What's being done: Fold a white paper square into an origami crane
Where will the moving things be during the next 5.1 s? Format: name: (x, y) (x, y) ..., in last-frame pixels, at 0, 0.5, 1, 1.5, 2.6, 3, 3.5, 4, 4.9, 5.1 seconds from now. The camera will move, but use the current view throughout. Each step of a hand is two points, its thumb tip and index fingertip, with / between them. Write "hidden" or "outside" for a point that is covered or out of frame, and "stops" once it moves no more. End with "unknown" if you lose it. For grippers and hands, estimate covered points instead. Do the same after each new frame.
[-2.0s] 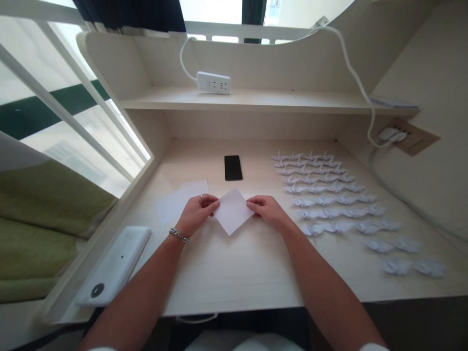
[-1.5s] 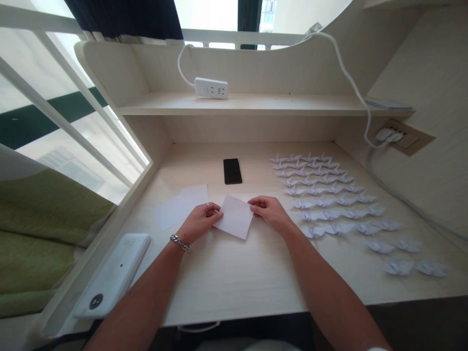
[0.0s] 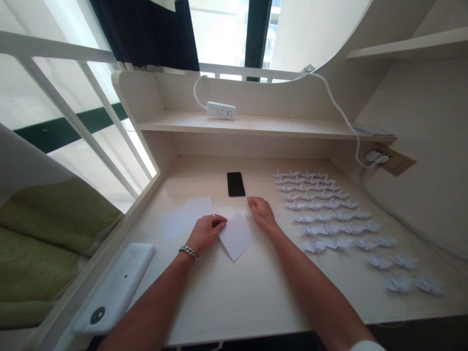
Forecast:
white paper square: (236, 236) (238, 238) (241, 236) (244, 227) (248, 234) (249, 233) (248, 234) (249, 238) (247, 250) (246, 245)
left hand: (226, 224)/(228, 223) (225, 226)/(230, 225) (229, 222)/(231, 221) (235, 223)/(231, 225) (238, 229)/(232, 232) (238, 231)/(232, 229) (237, 230)/(234, 226) (234, 241)/(238, 241) (239, 248)/(236, 248) (238, 242)/(234, 238)
right hand: (250, 200)/(246, 201) (242, 180)/(240, 183) (247, 226)/(246, 227) (254, 216)/(252, 220) (267, 245)/(254, 238) (267, 241)/(260, 234) (265, 236)/(264, 228) (266, 231)/(263, 223) (260, 251)/(256, 251) (259, 243)/(260, 243)

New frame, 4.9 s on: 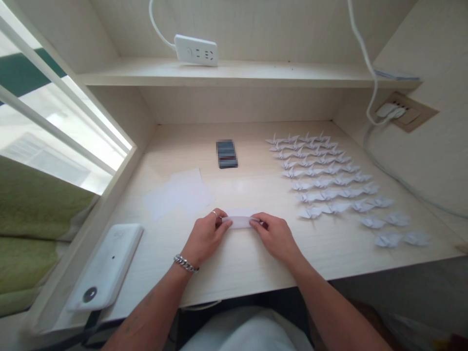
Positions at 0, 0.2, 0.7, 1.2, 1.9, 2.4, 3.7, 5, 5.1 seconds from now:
left hand: (231, 221)/(228, 221) (230, 215)/(226, 211) (228, 213)/(222, 209) (228, 213)/(222, 211) (228, 213)/(222, 211) (228, 212)/(222, 212) (228, 211)/(223, 216) stops
right hand: (253, 222)/(248, 222) (252, 215)/(253, 214) (251, 214)/(258, 215) stops

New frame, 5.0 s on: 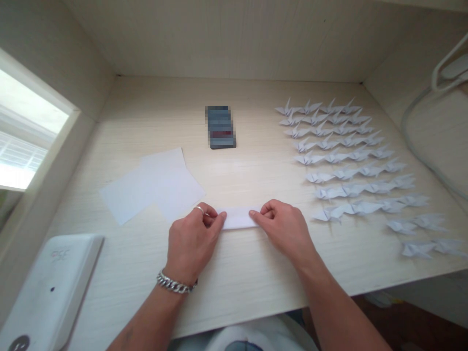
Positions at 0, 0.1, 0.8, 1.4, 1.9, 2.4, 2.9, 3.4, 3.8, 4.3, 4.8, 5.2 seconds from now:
white paper square: (238, 217) (238, 218) (238, 218) (240, 217) (232, 218) (231, 221) (240, 222) (234, 224) (225, 225) (245, 219) (249, 218) (252, 220)
left hand: (222, 213)/(215, 219) (222, 213)/(215, 219) (222, 214)/(215, 219) (227, 216)/(220, 217) (229, 216)/(221, 215) (223, 254)/(237, 232) (239, 257)/(243, 232) (233, 259)/(238, 233) (217, 263)/(220, 236) (238, 245)/(238, 229) (242, 235)/(239, 234) (242, 231)/(237, 236)
right hand: (254, 212)/(262, 219) (254, 211)/(261, 219) (254, 212)/(262, 220) (255, 213)/(266, 219) (239, 236)/(233, 221) (233, 246)/(232, 223) (257, 249)/(256, 224) (237, 259)/(235, 230) (225, 263)/(226, 233) (266, 251)/(263, 226) (253, 236)/(248, 227) (252, 234)/(246, 226)

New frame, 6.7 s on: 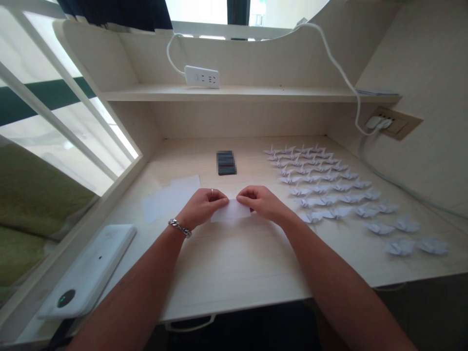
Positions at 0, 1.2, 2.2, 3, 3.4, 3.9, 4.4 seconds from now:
white paper square: (231, 212) (232, 204) (228, 212) (224, 211) (221, 215) (219, 216) (222, 220)
left hand: (230, 201)/(229, 206) (229, 192)/(225, 192) (234, 200)/(230, 205) (231, 202)/(234, 198) (228, 202)/(229, 200) (226, 203)/(226, 204) (231, 207)/(231, 211)
right hand: (240, 198)/(239, 201) (236, 202)/(235, 204) (236, 201)/(240, 201) (233, 200)/(238, 200) (239, 202)/(234, 198) (241, 204)/(232, 198) (234, 204)/(230, 205)

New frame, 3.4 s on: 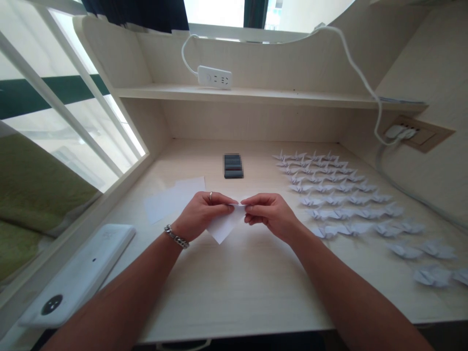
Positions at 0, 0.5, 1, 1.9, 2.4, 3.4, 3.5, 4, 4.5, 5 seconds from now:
white paper square: (226, 222) (224, 223) (227, 228) (228, 219) (228, 223) (228, 219) (228, 218) (225, 217) (223, 217) (223, 213)
left hand: (235, 208)/(236, 206) (233, 209)/(232, 210) (238, 214)/(238, 219) (238, 205)/(236, 207) (237, 211)/(238, 209) (239, 208)/(237, 205) (238, 208)/(237, 204) (230, 198)/(232, 197) (236, 208)/(231, 204) (235, 207)/(230, 203)
right hand: (247, 209)/(242, 204) (249, 212)/(240, 205) (241, 211)/(236, 212) (240, 211)/(237, 208) (238, 213)/(237, 213) (236, 212)/(236, 210) (236, 213)/(235, 210) (237, 213)/(237, 211) (237, 213)/(235, 209) (238, 212)/(235, 206)

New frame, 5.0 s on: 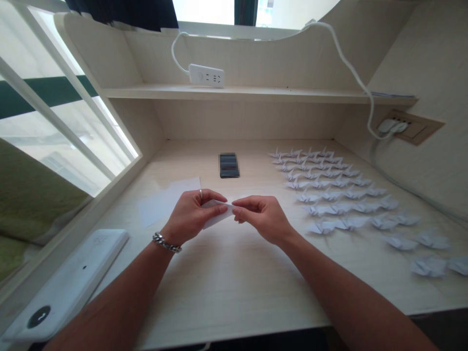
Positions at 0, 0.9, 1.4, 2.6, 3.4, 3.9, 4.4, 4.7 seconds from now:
white paper square: (218, 214) (221, 216) (221, 218) (226, 224) (221, 216) (220, 216) (224, 221) (225, 221)
left hand: (230, 207)/(225, 203) (228, 210)/(227, 206) (231, 213)/(230, 210) (236, 210)/(230, 205) (229, 205)/(227, 210) (226, 205)/(225, 210) (233, 210)/(231, 216) (233, 209)/(231, 215)
right hand: (232, 212)/(230, 206) (235, 208)/(235, 209) (231, 217)/(232, 220) (233, 215)/(234, 220) (236, 211)/(237, 218) stops

